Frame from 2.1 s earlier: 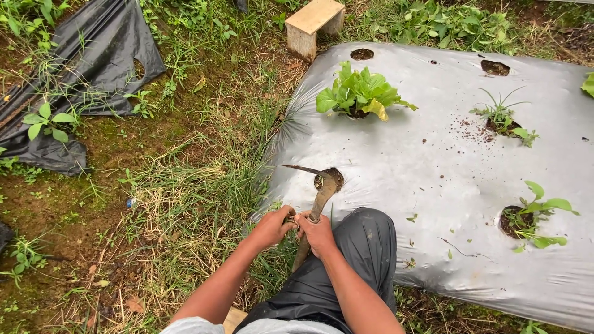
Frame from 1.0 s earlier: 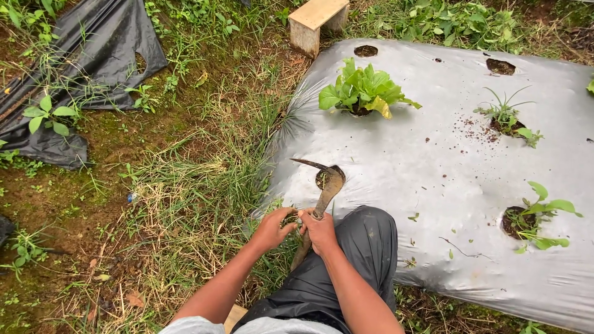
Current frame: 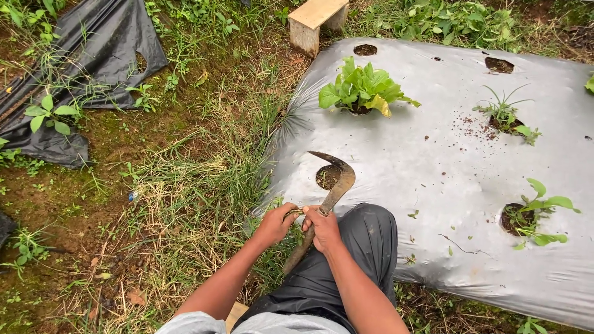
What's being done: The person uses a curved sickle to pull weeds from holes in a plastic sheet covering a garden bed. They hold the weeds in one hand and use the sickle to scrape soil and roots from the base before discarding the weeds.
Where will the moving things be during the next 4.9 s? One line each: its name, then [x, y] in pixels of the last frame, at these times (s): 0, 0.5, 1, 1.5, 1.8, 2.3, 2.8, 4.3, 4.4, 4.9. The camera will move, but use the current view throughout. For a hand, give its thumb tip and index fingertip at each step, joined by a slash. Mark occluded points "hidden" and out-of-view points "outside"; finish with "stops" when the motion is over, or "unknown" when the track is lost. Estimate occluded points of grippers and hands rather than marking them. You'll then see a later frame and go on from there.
curved sickle with wooden handle: [324, 210] [323, 211] [316, 212] stops
bunch of leafy weeds with roots: [295, 216] [290, 201] [294, 194] [298, 190] [297, 190] stops
left hand: [295, 213]/[298, 210] [288, 195]/[292, 194] [291, 175]/[295, 178] [295, 177]/[296, 178] [297, 181]/[296, 180] [297, 180]/[294, 181] [299, 170]/[296, 183] [282, 173]/[300, 185] [290, 180]/[297, 184] [295, 186]/[297, 183]

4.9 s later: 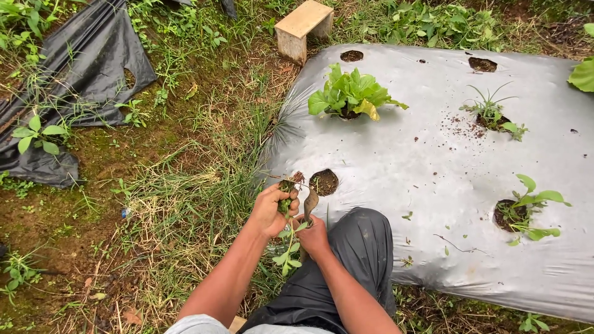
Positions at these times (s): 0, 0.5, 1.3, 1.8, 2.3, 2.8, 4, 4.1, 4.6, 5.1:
curved sickle with wooden handle: [307, 219] [314, 218] [378, 197] [395, 218] [401, 228] [398, 232] [354, 216] [349, 213] [361, 191] [366, 195]
bunch of leafy weeds with roots: [287, 202] [290, 208] [335, 203] [345, 220] [352, 228] [354, 242] [302, 250] [298, 251] [286, 246] [292, 211]
left hand: [286, 194]/[288, 190] [291, 199]/[292, 193] [341, 185]/[348, 184] [355, 203]/[360, 207] [360, 213]/[359, 216] [368, 229]/[367, 234] [312, 231]/[311, 239] [310, 228]/[308, 237] [291, 233]/[294, 243] [286, 206]/[299, 202]
right hand: [292, 221]/[295, 222] [295, 218]/[298, 219] [358, 189]/[365, 191] [384, 210]/[389, 212] [391, 218]/[394, 220] [387, 220]/[390, 222] [341, 202]/[353, 206] [336, 200]/[347, 204] [354, 188]/[356, 185] [356, 193]/[363, 191]

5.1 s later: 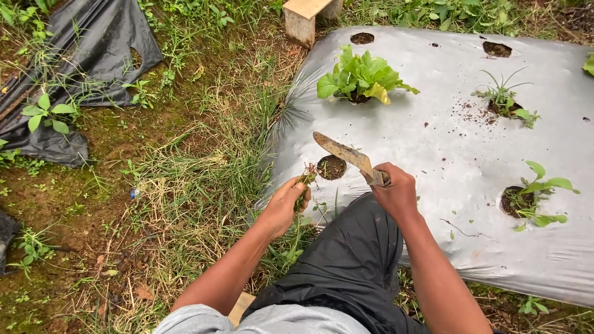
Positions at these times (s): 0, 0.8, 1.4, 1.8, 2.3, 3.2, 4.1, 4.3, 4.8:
curved sickle with wooden handle: [377, 177] [398, 185] [424, 180] [416, 170] [409, 170] [413, 168] [408, 170] [408, 171] [422, 169]
bunch of leafy weeds with roots: [303, 192] [319, 187] [285, 201] stops
left hand: [297, 187]/[310, 184] [321, 180]/[316, 175] [328, 211]/[318, 217] [352, 193]/[357, 177] [366, 192]/[369, 170] [419, 187]/[417, 180] [347, 179]/[355, 174] [343, 182]/[350, 177] [383, 180]/[387, 174]
right hand: [367, 176]/[373, 173] [385, 181]/[396, 188] [410, 177]/[418, 185] [405, 168]/[418, 175] [401, 174]/[412, 174] [469, 203]/[462, 167] [393, 183]/[412, 185] [395, 186]/[411, 187] [410, 191]/[424, 190]

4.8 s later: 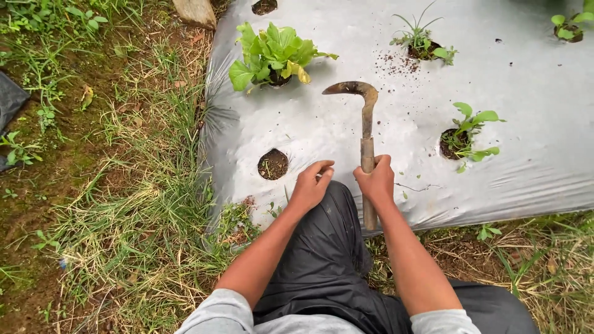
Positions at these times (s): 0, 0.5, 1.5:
curved sickle with wooden handle: [367, 142] [364, 163] [367, 149]
left hand: [331, 169]/[333, 161] [365, 181]/[358, 172] [354, 186]/[353, 177]
right hand: [360, 171]/[374, 164] [361, 187]/[375, 186] [362, 174]/[374, 169]

